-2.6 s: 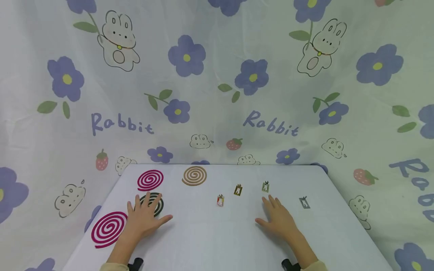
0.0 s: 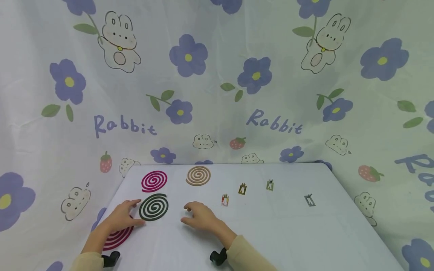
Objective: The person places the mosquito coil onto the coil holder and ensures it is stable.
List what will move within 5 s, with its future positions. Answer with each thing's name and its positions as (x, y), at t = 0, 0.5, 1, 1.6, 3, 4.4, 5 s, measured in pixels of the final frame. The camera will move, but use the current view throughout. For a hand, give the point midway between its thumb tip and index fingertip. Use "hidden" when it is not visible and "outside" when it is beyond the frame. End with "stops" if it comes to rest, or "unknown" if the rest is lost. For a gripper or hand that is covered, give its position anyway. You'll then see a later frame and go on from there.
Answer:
dark green mosquito coil: (154, 207) (154, 207) (154, 207) (154, 207) (155, 207) (159, 202) (163, 200)
left hand: (136, 215) (136, 214) (137, 213) (138, 213) (139, 213) (144, 209) (147, 202)
right hand: (177, 217) (166, 214) (162, 212) (158, 213) (156, 214) (162, 205) (166, 203)

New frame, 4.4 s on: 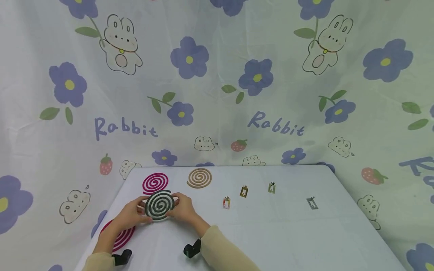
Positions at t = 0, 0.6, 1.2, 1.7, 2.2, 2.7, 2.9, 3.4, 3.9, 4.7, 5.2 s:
dark green mosquito coil: (159, 205) (163, 203) (169, 202) (176, 203) (182, 203) (189, 201) (191, 200) (199, 200) (205, 198) (213, 194) (217, 194)
left hand: (145, 211) (147, 204) (151, 204) (160, 206) (167, 206) (173, 205) (176, 204) (184, 202) (190, 199) (200, 196) (204, 196)
right hand: (163, 207) (167, 205) (172, 204) (178, 204) (185, 203) (191, 202) (194, 201) (201, 199) (207, 199) (216, 195) (220, 195)

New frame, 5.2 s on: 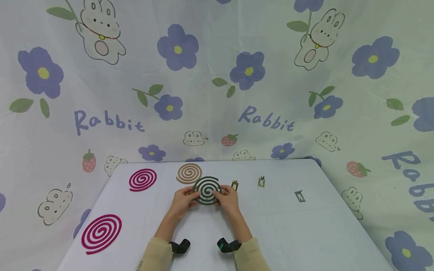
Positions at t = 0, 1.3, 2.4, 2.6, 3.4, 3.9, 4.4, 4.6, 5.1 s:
dark green mosquito coil: (207, 190) (215, 189) stops
left hand: (194, 192) (206, 189) stops
right hand: (211, 191) (216, 190) stops

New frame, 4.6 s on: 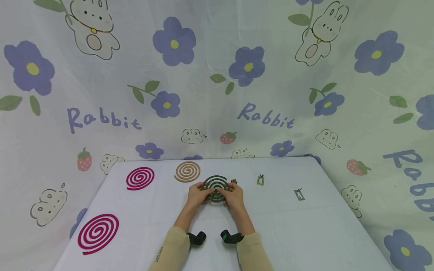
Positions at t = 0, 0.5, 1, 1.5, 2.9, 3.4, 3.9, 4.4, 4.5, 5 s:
left hand: (207, 188) (207, 189) (207, 189) (208, 190) (202, 194) (198, 196) (191, 199) (176, 187) (174, 184) (165, 168)
right hand: (217, 188) (217, 189) (217, 190) (219, 190) (216, 193) (218, 195) (222, 190) (212, 172) (208, 170) (196, 162)

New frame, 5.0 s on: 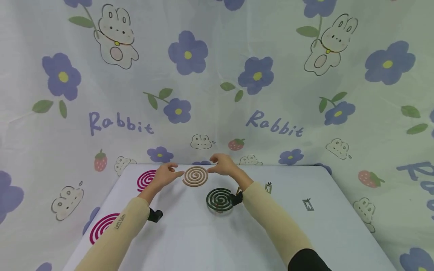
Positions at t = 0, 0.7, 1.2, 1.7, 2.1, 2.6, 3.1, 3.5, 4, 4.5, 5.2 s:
tan mosquito coil: (195, 176) (195, 176) (195, 176) (195, 175) (196, 176) (195, 174) (197, 168) (199, 166) (206, 169) (215, 170) (225, 173)
left hand: (175, 171) (177, 174) (180, 178) (182, 179) (183, 180) (182, 175) (186, 167) (189, 165) (196, 167) (206, 168) (216, 172)
right hand: (204, 167) (197, 168) (197, 173) (198, 175) (198, 176) (197, 171) (197, 164) (201, 161) (208, 164) (216, 167) (226, 170)

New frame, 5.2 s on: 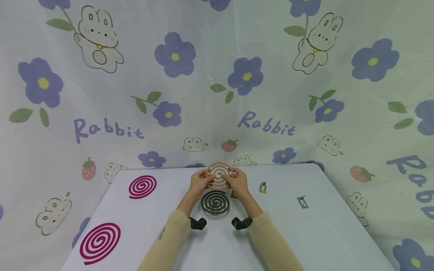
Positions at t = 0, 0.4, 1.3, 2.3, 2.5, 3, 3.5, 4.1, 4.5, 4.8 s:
tan mosquito coil: (218, 175) (225, 177) (233, 182) (236, 186) stops
left hand: (210, 174) (216, 175) (225, 179) (227, 185) stops
right hand: (220, 172) (226, 175) (235, 180) (237, 185) stops

